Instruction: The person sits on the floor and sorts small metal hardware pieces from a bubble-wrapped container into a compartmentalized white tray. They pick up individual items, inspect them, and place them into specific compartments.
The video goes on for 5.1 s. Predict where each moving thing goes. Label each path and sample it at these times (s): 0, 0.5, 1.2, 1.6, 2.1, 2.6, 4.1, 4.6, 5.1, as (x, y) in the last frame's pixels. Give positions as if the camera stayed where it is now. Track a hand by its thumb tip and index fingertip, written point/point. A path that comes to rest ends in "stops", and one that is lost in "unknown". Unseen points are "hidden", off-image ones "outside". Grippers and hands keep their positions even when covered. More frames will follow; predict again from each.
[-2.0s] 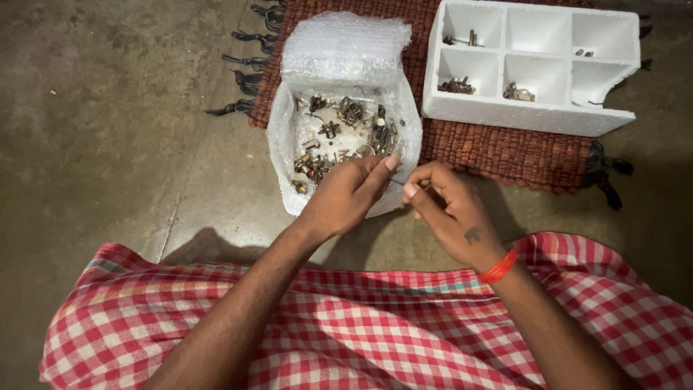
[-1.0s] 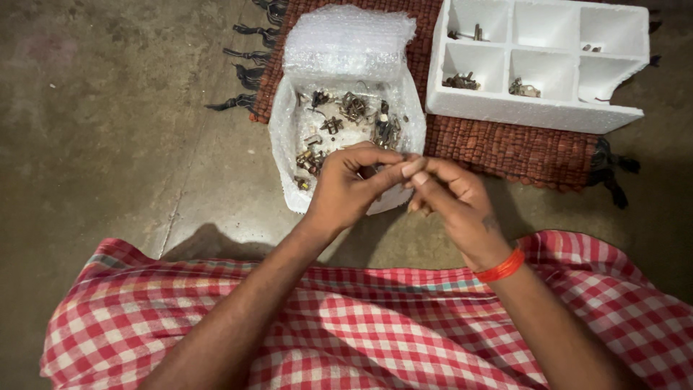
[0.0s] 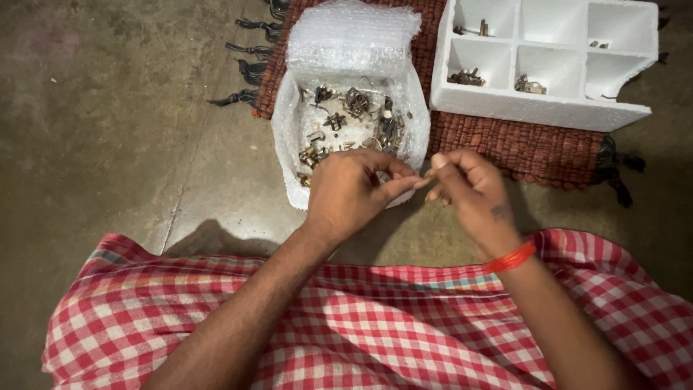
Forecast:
thin dark metal pin: (423, 178) (424, 165) (413, 165) (415, 168) (414, 164) (406, 168) hidden hidden hidden
left hand: (417, 185)/(407, 179) (414, 166)/(405, 164) (405, 155)/(388, 172) (407, 159)/(388, 177) (402, 151)/(386, 181) (404, 152)/(393, 187) (418, 167)/(401, 183) (373, 162)/(363, 152) (321, 177)/(315, 163)
right hand: (437, 162)/(429, 170) (437, 161)/(428, 170) (425, 173)/(417, 167) (430, 168)/(419, 177) (443, 156)/(422, 177) (415, 180)/(408, 169) (572, 79)/(519, 68) (550, 57)/(503, 49) (363, 234)/(352, 210)

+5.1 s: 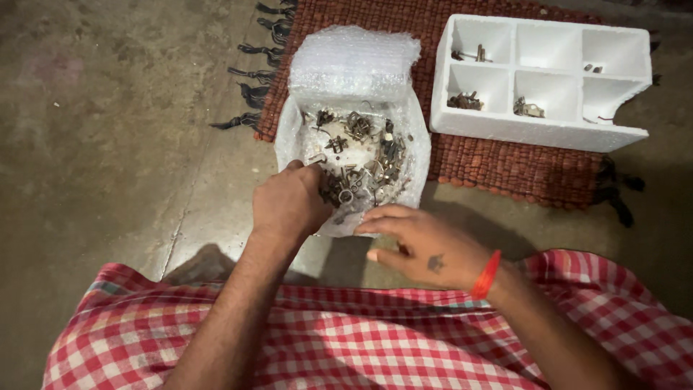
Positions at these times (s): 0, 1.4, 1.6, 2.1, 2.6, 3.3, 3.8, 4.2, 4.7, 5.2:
left hand: (322, 200)/(316, 185) (314, 171)/(323, 138) (322, 174)/(337, 139) (341, 188)/(333, 172) (343, 189)/(335, 172) (348, 170)/(335, 173) (366, 167)/(358, 150) (392, 184)/(389, 158) (392, 183)/(392, 162) (393, 199)/(394, 161)
right hand: (367, 259)/(355, 233) (376, 266)/(355, 228) (377, 266)/(357, 227) (378, 266)/(358, 227) (377, 266)/(358, 227) (374, 267)/(359, 227) (376, 235)/(371, 205) (391, 200)/(408, 165) (403, 189)/(404, 176) (395, 210)/(388, 191)

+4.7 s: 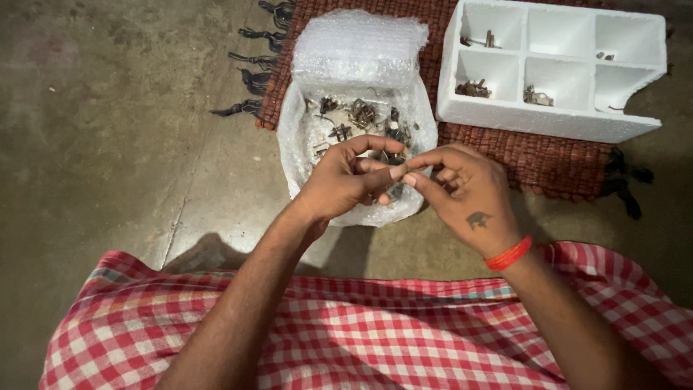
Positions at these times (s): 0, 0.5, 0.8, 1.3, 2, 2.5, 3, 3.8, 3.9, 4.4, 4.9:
tiny metal hardware piece: (404, 177) (403, 186) (428, 158) (445, 142) hidden hidden hidden hidden (515, 90) hidden hidden
left hand: (398, 173)/(398, 152) (399, 189)/(400, 150) (390, 165)/(387, 144) (381, 155)/(377, 144) (378, 156)/(370, 147) (374, 158)/(365, 146) (376, 159)/(367, 147) (380, 163)/(372, 152) (383, 166)/(377, 153) (388, 170)/(382, 157) (332, 179)/(339, 148)
right hand: (409, 179)/(410, 166) (401, 201)/(394, 181) (422, 170)/(424, 150) (445, 151)/(447, 128) (489, 125)/(470, 116) (448, 193)/(452, 175) (480, 135)/(471, 136) (603, 77)/(524, 76) (630, 73)/(538, 64) (652, 81)/(566, 47) (395, 207)/(384, 182)

